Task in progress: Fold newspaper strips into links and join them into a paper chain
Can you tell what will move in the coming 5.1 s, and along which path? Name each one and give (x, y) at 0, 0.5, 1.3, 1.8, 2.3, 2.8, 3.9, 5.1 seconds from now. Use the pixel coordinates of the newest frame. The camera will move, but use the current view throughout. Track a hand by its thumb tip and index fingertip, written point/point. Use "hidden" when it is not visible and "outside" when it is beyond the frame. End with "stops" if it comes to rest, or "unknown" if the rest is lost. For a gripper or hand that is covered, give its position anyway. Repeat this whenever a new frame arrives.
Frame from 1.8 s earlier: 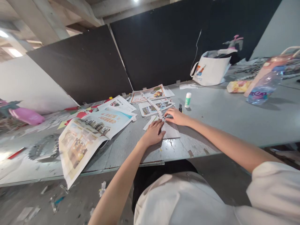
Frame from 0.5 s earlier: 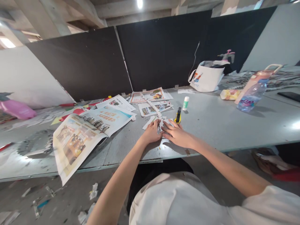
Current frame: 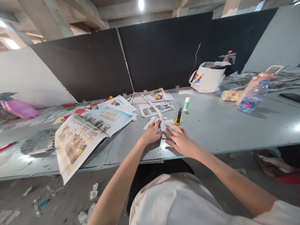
newspaper strip: (167, 128) (168, 127) (168, 128) (167, 128) (171, 127) (170, 126) (165, 129) (156, 126)
right hand: (166, 141)/(162, 133) (167, 145)/(162, 135) (167, 145)/(163, 137) (168, 142)/(165, 131) (173, 137)/(172, 129) (175, 135)/(176, 125) (172, 133)/(172, 130) (166, 136)/(161, 131)

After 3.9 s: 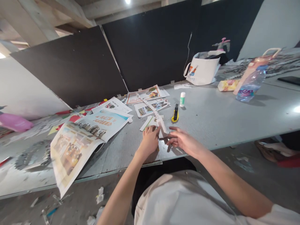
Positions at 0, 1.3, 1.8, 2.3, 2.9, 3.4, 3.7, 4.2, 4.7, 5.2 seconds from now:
folded newspaper chain: (154, 111) (155, 114) (147, 122) (144, 124) (144, 121) (146, 118) (148, 116) stops
newspaper strip: (162, 128) (152, 126) (146, 143) (148, 149) (151, 152) (157, 137) (158, 132) (159, 136) stops
green and white glue stick: (182, 99) (182, 99) (182, 99) (182, 99) (182, 99) (182, 100) (181, 100) (172, 101) (157, 114) (155, 116)
left hand: (155, 135)/(160, 128) (161, 140)/(161, 131) (161, 156)/(158, 140) (174, 172)/(169, 159) (156, 139)/(155, 129) (158, 127)/(155, 119) (153, 117)/(153, 113) (150, 118)/(151, 113) (153, 120)/(153, 114) (153, 121)/(154, 114)
right hand: (169, 132)/(169, 129) (163, 137)/(158, 131) (157, 144)/(154, 146) (157, 145)/(156, 150) (162, 142)/(162, 142) unknown

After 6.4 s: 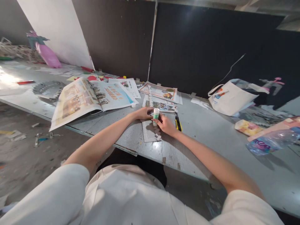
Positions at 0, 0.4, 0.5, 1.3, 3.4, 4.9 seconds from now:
green and white glue stick: (156, 116) (157, 119) (156, 120) (160, 128) (156, 117) (160, 130)
right hand: (153, 119)/(155, 119) (154, 123)/(155, 122) (155, 124)/(155, 122) (155, 134)/(157, 132) (153, 118)/(153, 118) (157, 135)/(158, 134)

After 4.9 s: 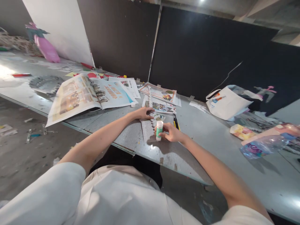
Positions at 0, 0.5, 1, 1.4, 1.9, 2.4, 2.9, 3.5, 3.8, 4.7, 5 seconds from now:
green and white glue stick: (159, 130) (160, 129) (187, 106) (188, 111) (187, 111) (187, 111) (187, 112) (176, 108) (157, 114) stops
right hand: (156, 135)/(157, 134) (156, 136)/(158, 133) (181, 107)/(182, 105) (189, 110)/(187, 106) (184, 118)/(180, 116) (184, 118)/(180, 114) (181, 113)/(188, 112) (175, 105)/(178, 107) (154, 110)/(158, 112) (151, 116)/(157, 114) (151, 116)/(157, 114)

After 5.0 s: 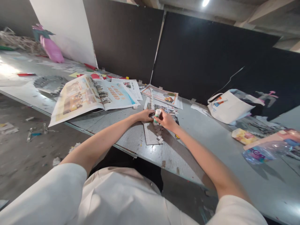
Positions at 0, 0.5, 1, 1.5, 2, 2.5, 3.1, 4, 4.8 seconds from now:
green and white glue stick: (157, 116) (157, 117) (158, 116) (157, 117) (157, 117) (157, 117) (160, 117) (162, 119) (171, 108)
right hand: (153, 118)/(159, 116) (153, 118)/(159, 116) (153, 118)/(158, 116) (153, 119)/(158, 117) (153, 118)/(158, 116) (153, 118)/(158, 117) (158, 114)/(161, 115) (164, 119)/(166, 117) (173, 110)/(178, 108)

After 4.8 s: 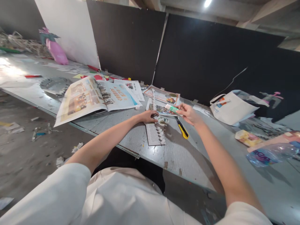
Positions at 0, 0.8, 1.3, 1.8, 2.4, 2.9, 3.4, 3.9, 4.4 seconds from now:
folded newspaper chain: (155, 116) (155, 117) (152, 120) (149, 122) (146, 127) (146, 122) stops
newspaper strip: (154, 135) (154, 135) (151, 139) (148, 143) (146, 149) (151, 152) (153, 153) stops
green and white glue stick: (173, 109) (199, 111) (195, 115) stops
left hand: (157, 122)/(159, 116) (157, 121)/(159, 117) (154, 124)/(156, 117) (138, 161)/(150, 147) (139, 153)/(145, 156) (151, 146)/(156, 152) (154, 146)/(157, 153) (157, 148)/(157, 154) (159, 149)/(157, 154)
right hand: (175, 111)/(180, 109) (192, 112)/(196, 111) (189, 117)/(193, 118) stops

